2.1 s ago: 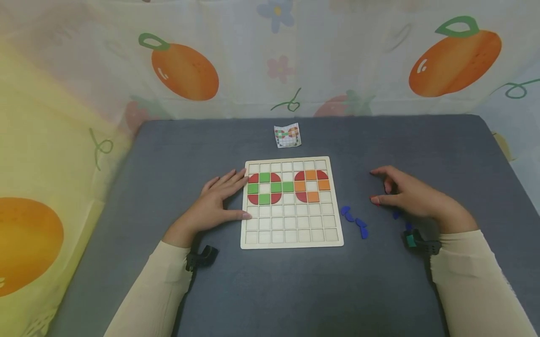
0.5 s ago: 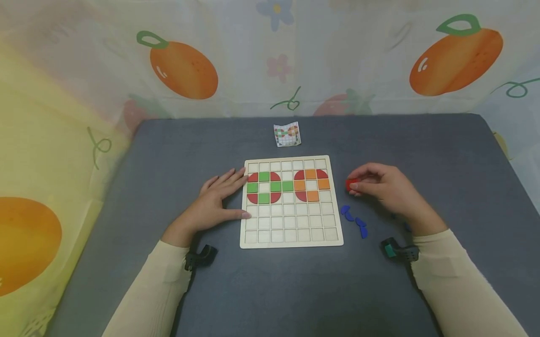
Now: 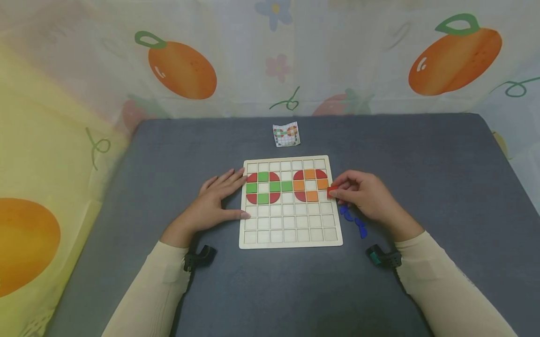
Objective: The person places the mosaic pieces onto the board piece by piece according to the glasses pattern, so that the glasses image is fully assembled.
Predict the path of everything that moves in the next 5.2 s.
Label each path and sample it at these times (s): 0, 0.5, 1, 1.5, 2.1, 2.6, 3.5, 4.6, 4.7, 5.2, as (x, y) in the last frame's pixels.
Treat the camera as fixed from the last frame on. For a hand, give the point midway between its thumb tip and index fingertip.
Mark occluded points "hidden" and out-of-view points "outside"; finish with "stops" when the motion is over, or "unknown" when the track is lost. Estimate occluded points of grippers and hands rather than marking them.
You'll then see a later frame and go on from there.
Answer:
blue semicircle mosaic piece: (343, 210) (343, 208) (343, 207) (343, 206) (340, 197) (345, 194) (311, 198) (254, 211) stops
right hand: (326, 191) (319, 190) (322, 184) (333, 201) (335, 197) (337, 195) (305, 202) (246, 211) stops

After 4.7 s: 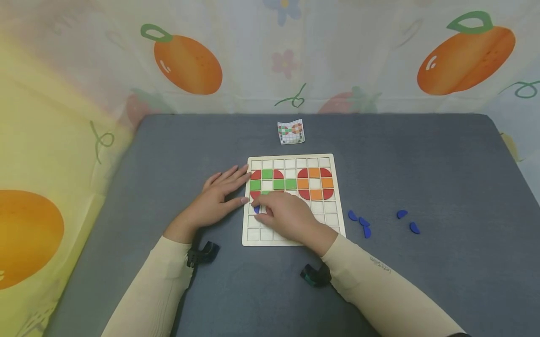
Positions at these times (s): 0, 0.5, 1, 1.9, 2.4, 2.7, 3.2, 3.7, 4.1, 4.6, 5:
blue semicircle mosaic piece: (353, 215) (353, 215) (353, 215) (353, 215) (353, 215) (348, 211) (348, 209) (343, 200) (302, 217) (260, 225) (256, 221)
right hand: (249, 210) (250, 211) (270, 189) (348, 184) (345, 212) (342, 212) (341, 211) (336, 204) (297, 219) (254, 226) (249, 221)

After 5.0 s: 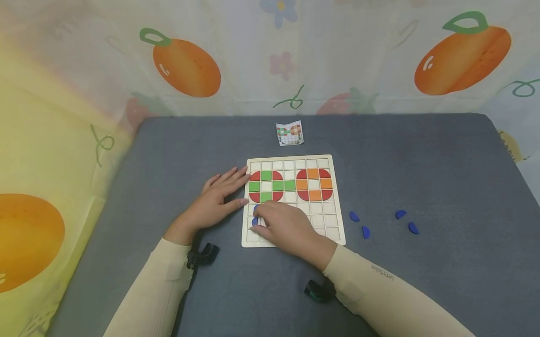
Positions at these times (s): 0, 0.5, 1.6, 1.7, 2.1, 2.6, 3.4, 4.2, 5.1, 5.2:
blue semicircle mosaic piece: (354, 216) (354, 216) (354, 216) (354, 216) (354, 216) (352, 212) (306, 223) (264, 233) stops
right hand: (248, 223) (249, 227) (340, 179) (350, 179) (348, 197) (346, 214) (301, 226) (260, 235) stops

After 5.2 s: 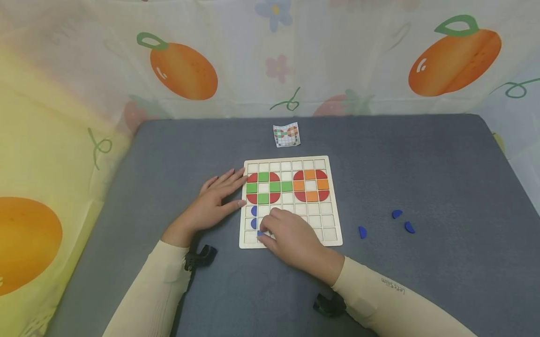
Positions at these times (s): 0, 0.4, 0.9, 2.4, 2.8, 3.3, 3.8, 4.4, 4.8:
blue semicircle mosaic piece: (362, 232) (362, 232) (362, 232) (362, 231) (360, 224) (349, 213) (329, 210) (323, 209) (321, 209)
right hand: (256, 235) (253, 232) (272, 203) (353, 229) (353, 227) (341, 217) (322, 214) (319, 207) (314, 210)

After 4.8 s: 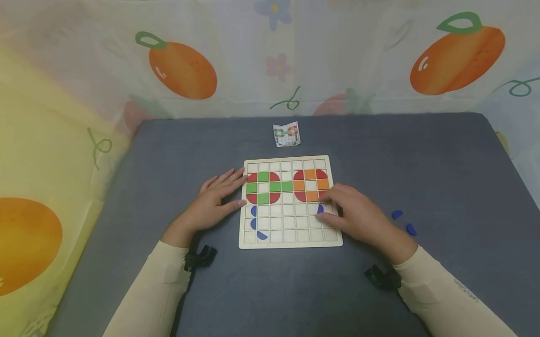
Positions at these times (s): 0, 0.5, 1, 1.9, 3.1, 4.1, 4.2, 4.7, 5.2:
blue semicircle mosaic piece: (397, 214) (397, 214) (397, 214) (397, 214) (397, 214) (393, 211) (392, 210) (388, 205) (375, 203)
right hand: (314, 210) (316, 210) (316, 208) (317, 209) (385, 175) (390, 212) (390, 212) (380, 205) (366, 205)

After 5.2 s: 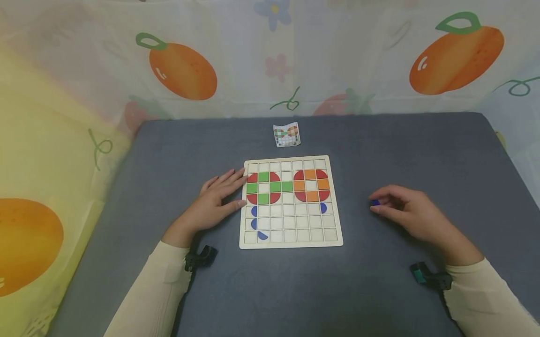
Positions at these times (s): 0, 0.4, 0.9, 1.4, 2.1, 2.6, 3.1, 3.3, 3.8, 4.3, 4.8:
blue semicircle mosaic piece: (375, 203) (347, 211) (329, 219) (325, 221) stops
blue semicircle mosaic piece: (411, 229) (411, 229) (411, 229) (411, 229) (411, 229) (411, 229) (411, 229) (410, 228) (405, 222) (377, 217) (330, 231)
right hand: (366, 204) (339, 213) (321, 223) (325, 227) (355, 189) (412, 179) (408, 214) (407, 226) (398, 224) (372, 220) (324, 234)

